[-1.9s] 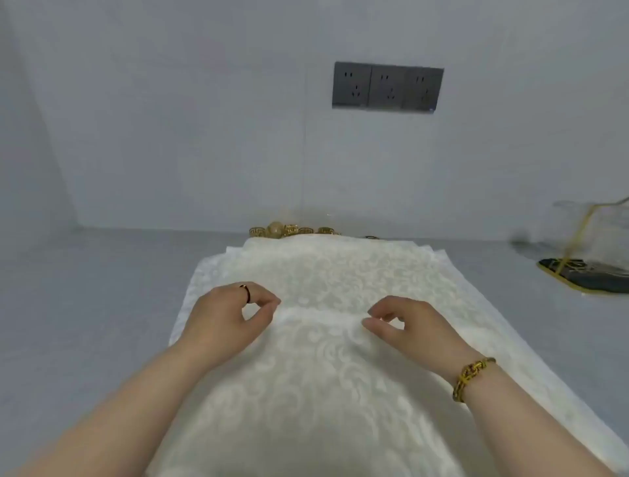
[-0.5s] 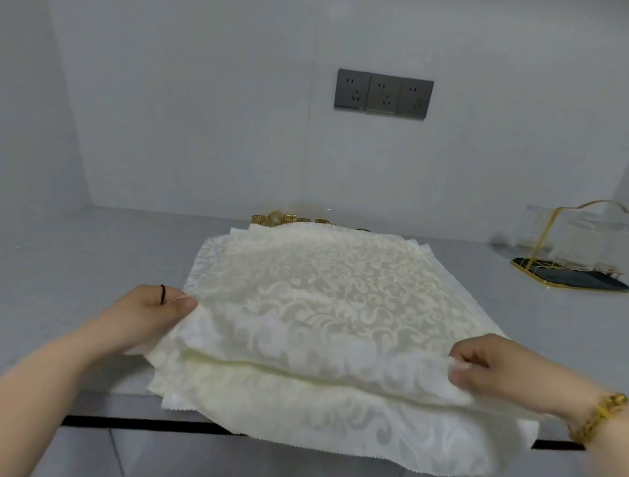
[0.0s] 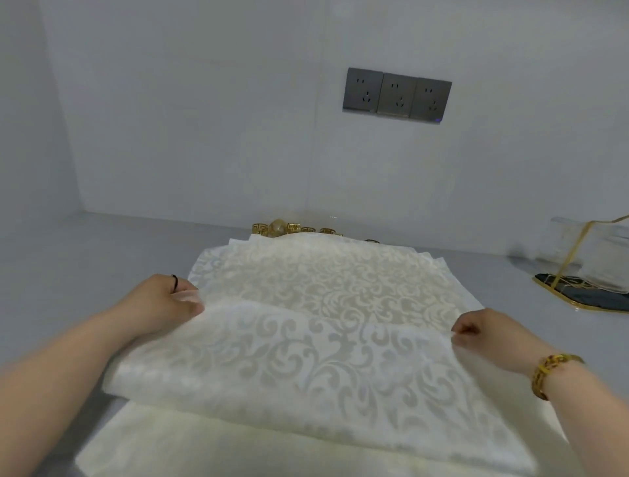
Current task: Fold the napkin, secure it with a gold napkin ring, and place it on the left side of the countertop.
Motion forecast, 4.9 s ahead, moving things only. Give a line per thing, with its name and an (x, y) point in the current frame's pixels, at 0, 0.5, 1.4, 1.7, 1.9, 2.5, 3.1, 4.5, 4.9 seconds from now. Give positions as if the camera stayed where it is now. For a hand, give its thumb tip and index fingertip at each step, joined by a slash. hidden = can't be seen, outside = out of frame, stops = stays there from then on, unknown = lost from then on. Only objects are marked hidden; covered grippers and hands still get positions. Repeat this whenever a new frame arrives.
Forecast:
cream patterned cloth napkin: (324, 344) (314, 307) (318, 296) (326, 318) (331, 317) (332, 349) (323, 328) (349, 326) (368, 318)
left hand: (204, 301)/(192, 309) (231, 266)/(228, 267) (290, 317)/(297, 314) (278, 351)/(291, 354) (260, 364)/(284, 369) (246, 338)/(222, 337) (249, 284)/(248, 290) (316, 314)/(305, 302) (343, 308)/(341, 294)
right hand: (451, 331)/(451, 342) (413, 278)/(405, 281) (317, 302)/(309, 314) (344, 347)/(341, 360) (391, 362)/(364, 339) (441, 350)/(434, 359) (397, 299)/(394, 305) (417, 351)/(412, 360) (420, 266)/(409, 255)

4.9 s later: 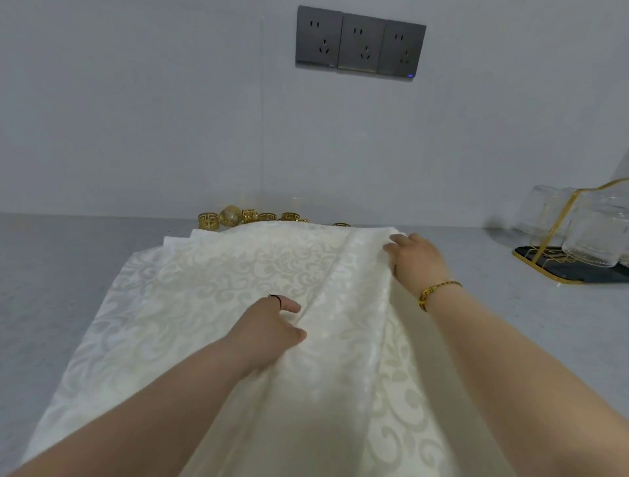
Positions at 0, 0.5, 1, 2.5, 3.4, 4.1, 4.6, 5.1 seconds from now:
cream patterned cloth napkin: (339, 329) (323, 367) (372, 403) (368, 400) (364, 374) (364, 366) (363, 352) (364, 349)
left hand: (306, 326)/(304, 306) (276, 397)/(290, 345) (320, 436)/(360, 431) outside (323, 412)/(333, 417) (342, 459)/(344, 442) (333, 374)/(345, 365) (339, 396)/(354, 355)
right hand: (398, 258)/(384, 243) (364, 401)/(347, 389) (429, 431)/(407, 402) outside (414, 436)/(417, 455) (416, 461)/(405, 441) (401, 392)/(418, 406) (404, 411)/(390, 384)

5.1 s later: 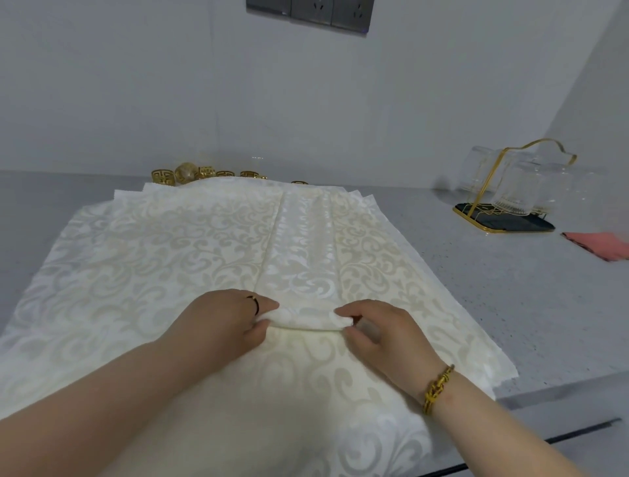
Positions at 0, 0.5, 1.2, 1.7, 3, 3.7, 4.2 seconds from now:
cream patterned cloth napkin: (305, 273) (295, 298) (292, 294) (292, 288) (294, 293) (288, 303) (284, 309)
left hand: (280, 308)/(298, 281) (275, 327)/(269, 338) (263, 325)/(261, 322) (266, 339)/(268, 324) (270, 322)/(284, 285) (267, 305)/(259, 286) (263, 325)/(272, 308)
right hand: (337, 320)/(328, 303) (330, 330)/(338, 337) (331, 331)/(343, 351) (317, 311)/(334, 318) (331, 330)/(325, 309) (325, 303)/(333, 305) (320, 334)/(318, 315)

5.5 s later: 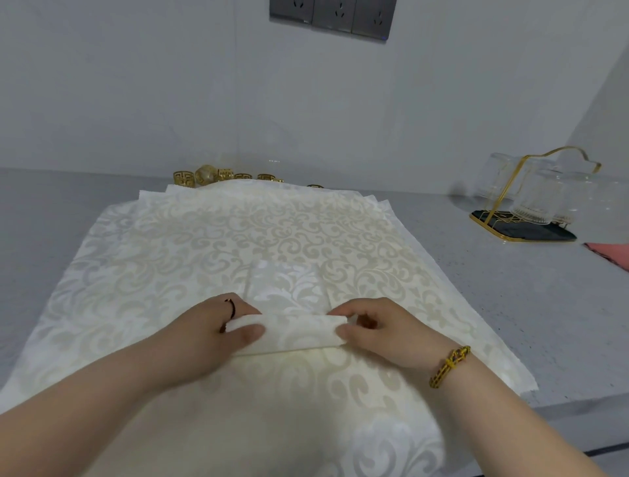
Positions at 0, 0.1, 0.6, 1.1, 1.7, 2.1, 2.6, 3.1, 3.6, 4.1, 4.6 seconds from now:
cream patterned cloth napkin: (288, 318) (287, 314) (286, 311) (282, 319) (282, 321) (283, 325) (293, 325) (300, 317) (307, 309) (232, 233) (150, 223)
left hand: (265, 320)/(269, 325) (264, 306)/(267, 316) (262, 354)/(286, 292) (267, 316)/(277, 300) (276, 329)/(283, 306) (272, 320)/(277, 306) (296, 336)/(301, 336) (315, 330)/(317, 299) (318, 323)/(312, 297) (259, 244)/(255, 226) (168, 219)/(162, 208)
right hand: (331, 324)/(320, 322) (326, 307)/(328, 326) (327, 334)/(326, 304) (314, 314)/(310, 314) (304, 342)/(300, 306) (303, 307)/(310, 321) (314, 339)/(313, 319) (303, 318)/(297, 296) (304, 322)/(310, 308) (321, 297)/(312, 298) (261, 212)/(253, 206)

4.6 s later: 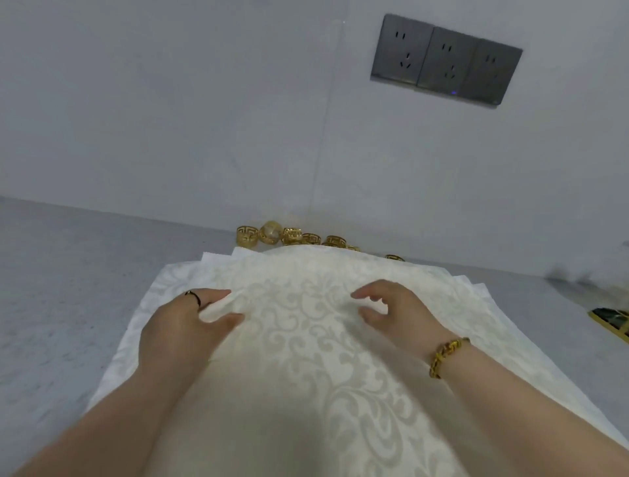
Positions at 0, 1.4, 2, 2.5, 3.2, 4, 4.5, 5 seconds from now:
cream patterned cloth napkin: (218, 309) (238, 301) (295, 368) (298, 390) (311, 399) (331, 391) (318, 402) (282, 408)
gold Greek-key napkin ring: (247, 236) (319, 388) (345, 363) (333, 379) (333, 403) (306, 392) (321, 399) (311, 400)
left hand: (241, 304)/(236, 288) (269, 301)/(258, 276) (325, 377)/(325, 357) (323, 403)/(329, 340) (328, 414)/(350, 354) (322, 408)/(308, 387) (291, 411)/(299, 377) (244, 448)/(236, 342)
right hand: (354, 303)/(343, 293) (305, 401)/(323, 353) (326, 387)/(361, 346) (320, 402)/(353, 353) (338, 404)/(350, 410) (355, 389)/(372, 399) (350, 381)/(349, 387) (322, 429)/(319, 343)

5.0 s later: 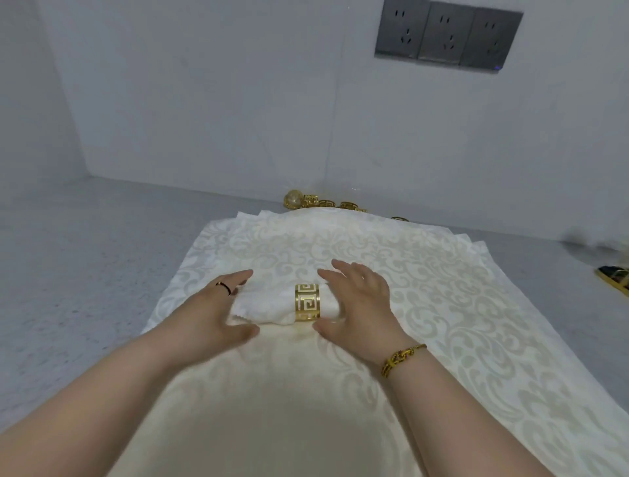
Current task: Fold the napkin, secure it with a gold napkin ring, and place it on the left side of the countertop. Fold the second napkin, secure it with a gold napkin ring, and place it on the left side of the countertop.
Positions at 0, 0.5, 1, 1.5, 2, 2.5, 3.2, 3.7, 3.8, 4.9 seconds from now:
cream patterned cloth napkin: (287, 304) (266, 276) (143, 217) (106, 193) (100, 175) stops
gold Greek-key napkin ring: (308, 302) (271, 274) (147, 217) (110, 194) (100, 175) stops
left hand: (260, 322)/(255, 259) (256, 320)/(265, 264) (131, 244)/(138, 214) (87, 213)/(100, 192) (92, 178)/(97, 167) (98, 174)/(96, 158) (155, 205)/(159, 191) (258, 277)/(264, 259) (251, 274)/(259, 254) (293, 465)/outside
right hand: (313, 316)/(314, 263) (250, 281)/(259, 240) (205, 219)/(211, 208) (188, 213)/(200, 243) (186, 210)/(203, 219) (186, 211)/(203, 218) (208, 210)/(207, 209) (290, 265)/(284, 256) (298, 290)/(295, 268) outside/(308, 464)

